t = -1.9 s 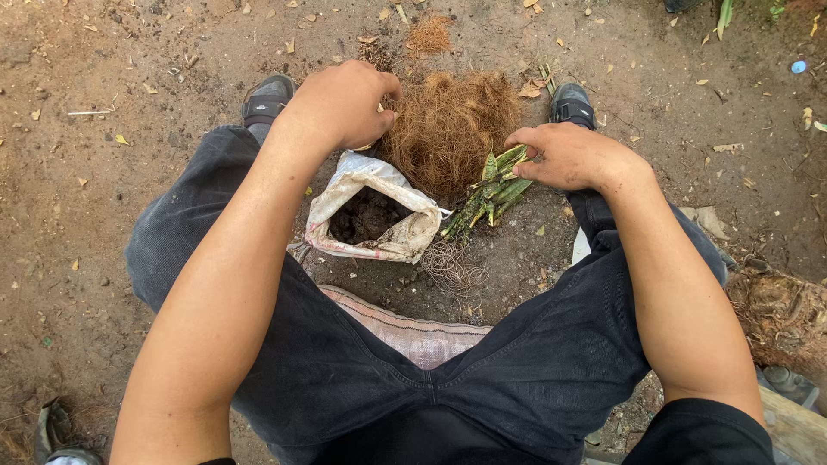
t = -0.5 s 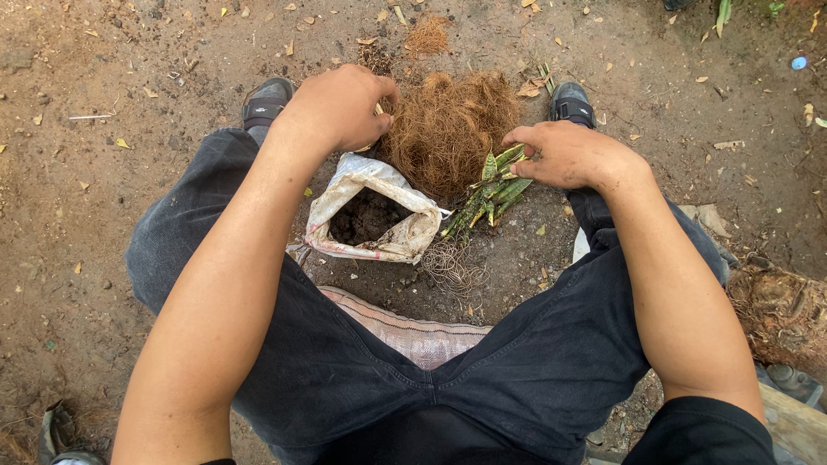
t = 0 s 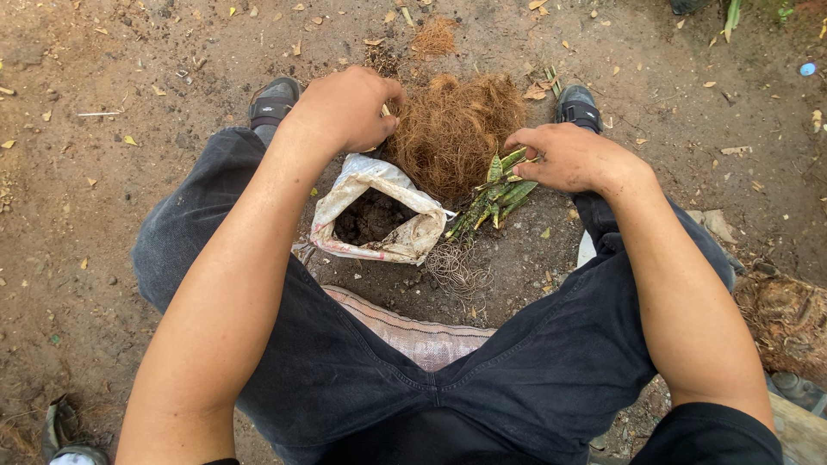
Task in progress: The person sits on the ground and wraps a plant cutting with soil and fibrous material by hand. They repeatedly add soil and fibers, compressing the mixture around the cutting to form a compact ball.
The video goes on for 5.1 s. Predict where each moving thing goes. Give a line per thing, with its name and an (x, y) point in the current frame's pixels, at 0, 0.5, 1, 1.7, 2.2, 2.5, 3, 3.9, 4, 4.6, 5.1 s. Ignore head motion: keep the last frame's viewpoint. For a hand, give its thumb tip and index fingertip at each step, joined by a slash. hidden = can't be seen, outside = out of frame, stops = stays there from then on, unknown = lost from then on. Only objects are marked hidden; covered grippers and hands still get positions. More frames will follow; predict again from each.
white woven sack of soil: (376, 213) (376, 213) (371, 203) (387, 190) (397, 171) (393, 178) (395, 188) (397, 181) (396, 185) (388, 189) (387, 185)
left hand: (390, 124)/(397, 100) (365, 134)/(374, 116) (317, 163)/(319, 151) (341, 170)/(344, 174) (355, 171)/(362, 177) (385, 172)/(374, 155) (362, 163)/(366, 169) (367, 179)/(359, 167) (370, 185)/(371, 169) (340, 221)/(336, 161) (357, 198)/(370, 177)
right hand: (514, 172)/(506, 142) (473, 159)/(473, 153) (404, 192)/(407, 187) (437, 190)/(437, 193) (442, 131)/(441, 136) (423, 189)/(443, 172) (455, 214)/(448, 206) (442, 170)/(445, 176) (436, 173)/(437, 178) (440, 220)/(448, 188) (403, 139)/(406, 139)

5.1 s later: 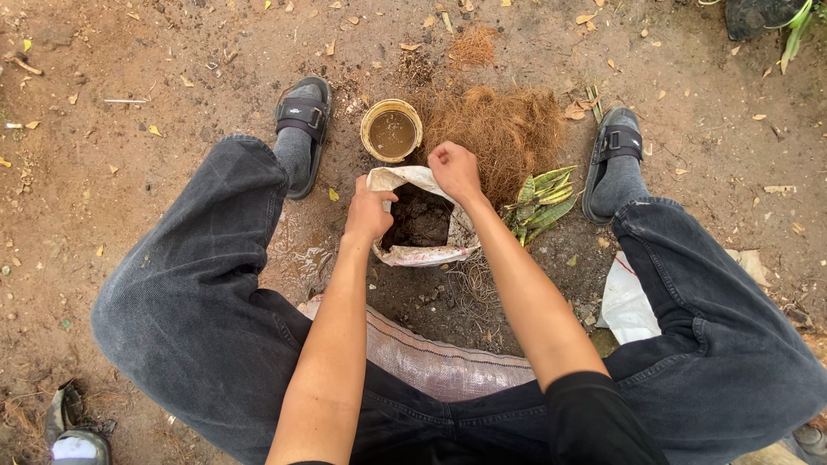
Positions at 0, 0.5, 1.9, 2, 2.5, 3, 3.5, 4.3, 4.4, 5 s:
white woven sack of soil: (419, 217) (419, 216) (414, 234) (415, 234) (416, 233) (415, 220) stops
small yellow-rimmed bucket: (392, 130) (390, 130) (414, 185) (415, 185) (418, 185) (392, 126) (394, 150) (389, 143) stops
left hand: (380, 219)/(395, 197) (388, 217)/(388, 189) (392, 216)/(376, 179) (391, 216)/(376, 179) (385, 217)/(376, 177) (387, 217)/(386, 181) stops
right hand: (433, 158)/(435, 157) (415, 141)/(415, 148) (448, 191)/(449, 182) (447, 192)/(448, 183) (450, 190)/(452, 182) (418, 144)/(419, 146) (418, 163)/(421, 159) (398, 246)/(390, 208) (407, 241)/(391, 212) (411, 227)/(424, 188)

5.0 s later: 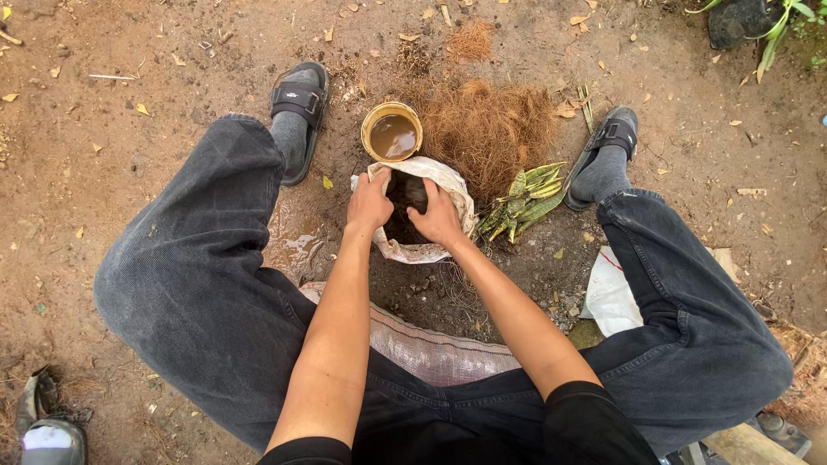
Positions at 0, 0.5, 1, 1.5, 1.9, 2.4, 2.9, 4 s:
right hand: (410, 215)/(424, 178) (419, 251)/(416, 215) (390, 240)/(394, 205) (417, 207)/(416, 186) (387, 213)/(383, 187) (388, 201)/(389, 196) (421, 242)/(413, 212) (416, 224)/(411, 185)

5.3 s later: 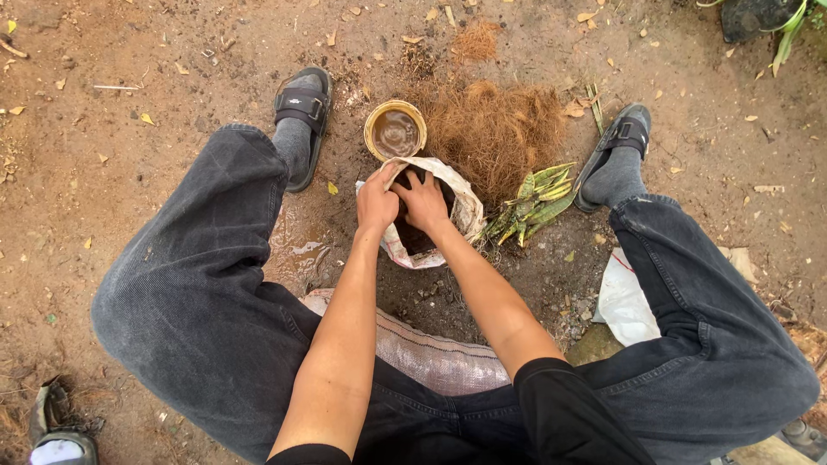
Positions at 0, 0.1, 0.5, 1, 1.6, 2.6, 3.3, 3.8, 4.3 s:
left hand: (384, 195)/(393, 163) (383, 194)/(392, 162) (384, 196)/(393, 159) (383, 195)/(393, 161) (388, 195)/(397, 160) (396, 192)/(399, 165) (422, 194)/(429, 181) (472, 178)/(475, 153) (470, 173)/(462, 166)
right hand: (411, 211)/(391, 184) (411, 210)/(399, 186) (445, 256)/(426, 225) (421, 194)/(427, 184) (423, 259)/(421, 230) (445, 193)/(447, 184) (497, 192)/(509, 202) (462, 198)/(467, 191) (447, 207)/(455, 192)

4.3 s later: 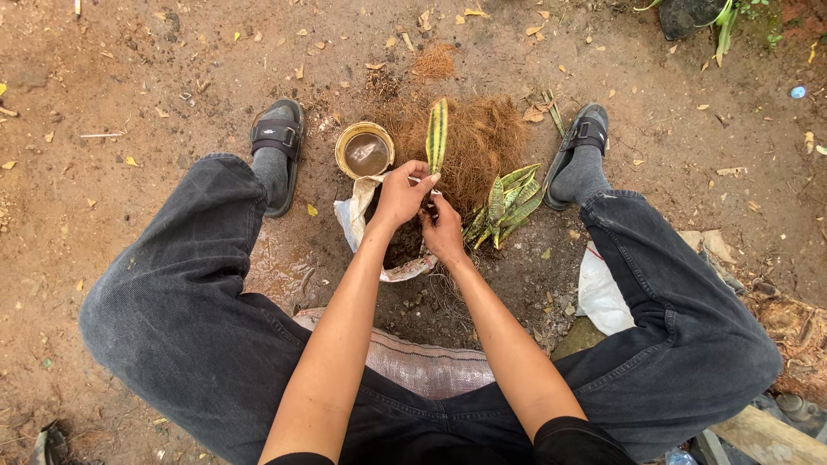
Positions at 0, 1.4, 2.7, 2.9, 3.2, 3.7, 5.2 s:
yellow-edged snake plant cutting: (437, 145) (388, 138) (379, 142) (376, 140) (377, 143) (380, 144) (399, 163)
left hand: (436, 177)/(428, 172) (402, 157)/(401, 168) (393, 155)/(395, 166) (392, 155)/(395, 164) (392, 155)/(395, 166) (393, 157)/(395, 168) (411, 192)/(408, 190)
right hand: (420, 212)/(426, 197) (393, 250)/(384, 222) (416, 220)/(413, 215) (422, 212)/(406, 212) (405, 220)/(411, 205) (402, 221)/(414, 207) (395, 217)/(402, 206)

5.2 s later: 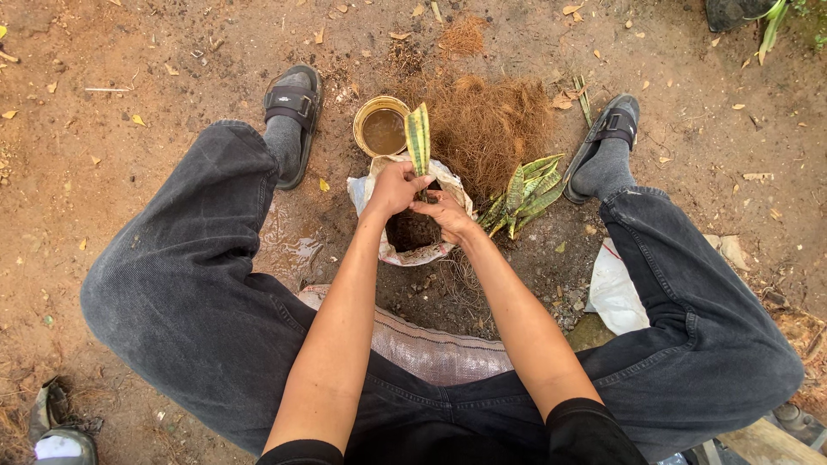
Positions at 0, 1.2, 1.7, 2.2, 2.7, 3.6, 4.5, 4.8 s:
yellow-edged snake plant cutting: (419, 147) (431, 142) (419, 147) (420, 144) (402, 135) (404, 126) (399, 135) (416, 143)
clump of dark soil: hidden hidden hidden hidden hidden hidden (431, 222) (430, 200)
left hand: (430, 179)/(426, 177) (390, 172)/(420, 182) (389, 174)/(416, 192) (390, 169)/(415, 191) (376, 160)/(405, 189) (371, 153)/(406, 176) (370, 160)/(402, 176) (397, 171)/(416, 182)
right hand: (411, 204)/(418, 193) (407, 195)/(411, 185) (401, 211)/(419, 179) (403, 209)/(409, 183) (411, 241)/(420, 214) (397, 236)/(402, 205) (436, 208)/(428, 207) (429, 200)/(425, 195)

